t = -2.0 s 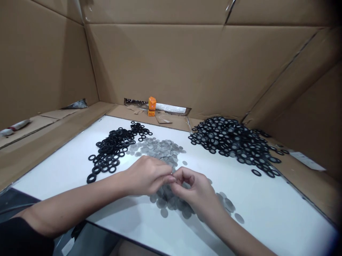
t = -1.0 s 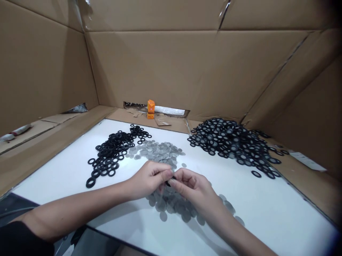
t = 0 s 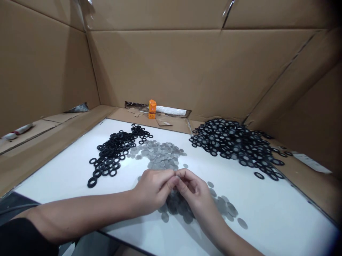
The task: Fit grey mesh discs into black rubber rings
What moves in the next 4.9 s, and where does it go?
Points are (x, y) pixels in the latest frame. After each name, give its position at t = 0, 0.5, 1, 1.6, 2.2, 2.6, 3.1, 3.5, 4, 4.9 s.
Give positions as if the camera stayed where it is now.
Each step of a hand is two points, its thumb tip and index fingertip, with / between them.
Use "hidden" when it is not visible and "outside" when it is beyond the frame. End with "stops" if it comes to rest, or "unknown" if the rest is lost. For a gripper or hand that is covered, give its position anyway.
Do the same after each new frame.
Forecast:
black rubber ring with mesh disc: (175, 180) (176, 179) (177, 174) (175, 174) (172, 169) (172, 170) hidden hidden hidden hidden
left hand: (177, 178)/(166, 189) (174, 180)/(162, 189) (173, 174)/(163, 190) (173, 173)/(164, 181) (173, 165)/(163, 173) (173, 169)/(163, 176) (153, 145)/(151, 154) (128, 140)/(125, 138) (128, 140)/(127, 137) (143, 138)/(138, 139)
right hand: (173, 175)/(173, 182) (170, 180)/(173, 182) (175, 171)/(175, 178) (172, 172)/(176, 182) (175, 170)/(171, 173) (174, 172)/(174, 177) (202, 154)/(198, 157) (185, 172)/(184, 166) (185, 184)/(186, 180) (185, 172)/(179, 166)

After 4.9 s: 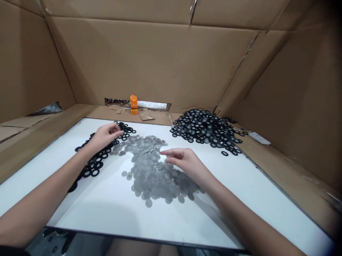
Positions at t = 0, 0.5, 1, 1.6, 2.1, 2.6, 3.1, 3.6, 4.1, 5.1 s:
black rubber ring: (115, 132) (155, 162) (156, 162) (156, 163) (157, 164) (154, 163) (154, 161) (159, 163) (155, 167) (154, 167)
grey mesh disc: (163, 156) (156, 164) hidden hidden hidden hidden hidden hidden hidden hidden
left hand: (124, 133)/(120, 135) (158, 163)/(152, 165) (157, 169)/(154, 170) (154, 166)/(150, 171) (156, 166)/(150, 170) (153, 165)/(147, 169) (155, 165)/(148, 168) (158, 168)/(151, 173) (158, 164)/(147, 170) (155, 167)/(146, 172)
right hand: (164, 159)/(160, 155) (156, 162)/(159, 164) (154, 161)/(154, 160) (154, 160)/(158, 167) (155, 159)/(160, 164) (153, 161)/(157, 166) (152, 158)/(155, 163) (158, 155)/(165, 165) (154, 157)/(160, 167) (155, 158)/(161, 168)

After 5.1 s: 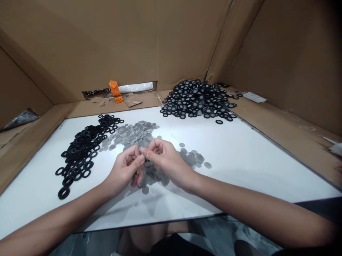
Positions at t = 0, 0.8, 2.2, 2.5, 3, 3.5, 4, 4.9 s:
black rubber ring: (143, 154) (143, 159) (144, 160) (144, 160) (141, 161) (140, 155) (149, 156) (145, 159)
left hand: (144, 154)/(136, 162) (141, 156)/(133, 161) (142, 153)/(136, 161) (142, 155)/(136, 162) (139, 155)/(132, 162) (137, 150)/(134, 159) (151, 156)/(142, 162) (143, 154)/(138, 160)
right hand: (139, 145)/(150, 154) (139, 155)/(150, 159) (136, 155)/(151, 160) (138, 157)/(152, 160) (142, 156)/(151, 161) (137, 156)/(145, 156) (144, 148)/(156, 153) (141, 160)/(153, 161)

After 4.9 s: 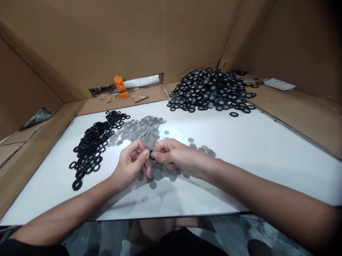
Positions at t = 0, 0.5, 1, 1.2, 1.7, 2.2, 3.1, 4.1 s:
black rubber ring: (152, 154) (152, 155) (152, 155) (151, 154) (154, 154) (150, 148) (144, 148) (145, 144)
left hand: (150, 149)/(145, 155) (150, 151)/(145, 157) (151, 152)/(145, 157) (151, 153)/(144, 157) (152, 153)/(148, 159) (148, 144)/(143, 149) (143, 143)/(139, 155) (144, 143)/(138, 153)
right hand: (148, 155)/(160, 156) (151, 155)/(159, 155) (151, 154)/(159, 156) (151, 155)/(159, 157) (157, 156)/(163, 155) (146, 151)/(151, 149) (143, 147)/(147, 156) (140, 146)/(145, 153)

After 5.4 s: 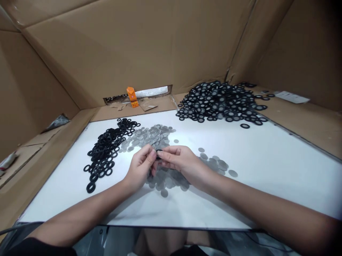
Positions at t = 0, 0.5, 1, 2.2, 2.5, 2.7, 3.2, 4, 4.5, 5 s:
left hand: (156, 151)/(153, 162) (156, 149)/(151, 161) (157, 149)/(152, 160) (157, 151)/(151, 159) (156, 147)/(151, 158) (160, 153)/(151, 162) (155, 146)/(152, 158) (153, 144)/(154, 153) (151, 148)/(148, 155) (115, 141)/(112, 138)
right hand: (157, 151)/(157, 159) (156, 153)/(157, 162) (157, 151)/(157, 157) (155, 157)/(157, 159) (157, 153)/(158, 157) (158, 155)/(163, 161) (159, 159)/(157, 148) (197, 112)/(198, 110) (173, 155)/(176, 153) (174, 163)/(180, 165)

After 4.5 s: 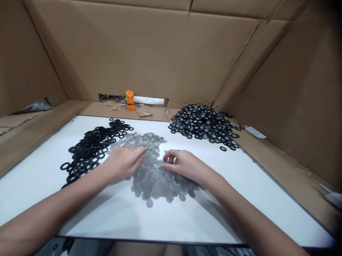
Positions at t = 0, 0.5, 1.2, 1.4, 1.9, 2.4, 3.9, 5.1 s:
black rubber ring: hidden hidden (105, 128) (139, 148) (154, 163) stops
left hand: (143, 154)/(138, 160) (103, 139)/(101, 136) (110, 129)/(105, 130) (143, 147)/(136, 150) (154, 167)/(148, 164) (157, 167)/(150, 171) (153, 164)/(148, 175) (154, 163)/(149, 172)
right hand: (163, 164)/(165, 163) (162, 172)/(167, 175) (160, 164)/(160, 168) (155, 164)/(155, 167) (156, 164)/(160, 169) (153, 163)/(161, 167) (150, 168)/(161, 170) (154, 166)/(161, 167)

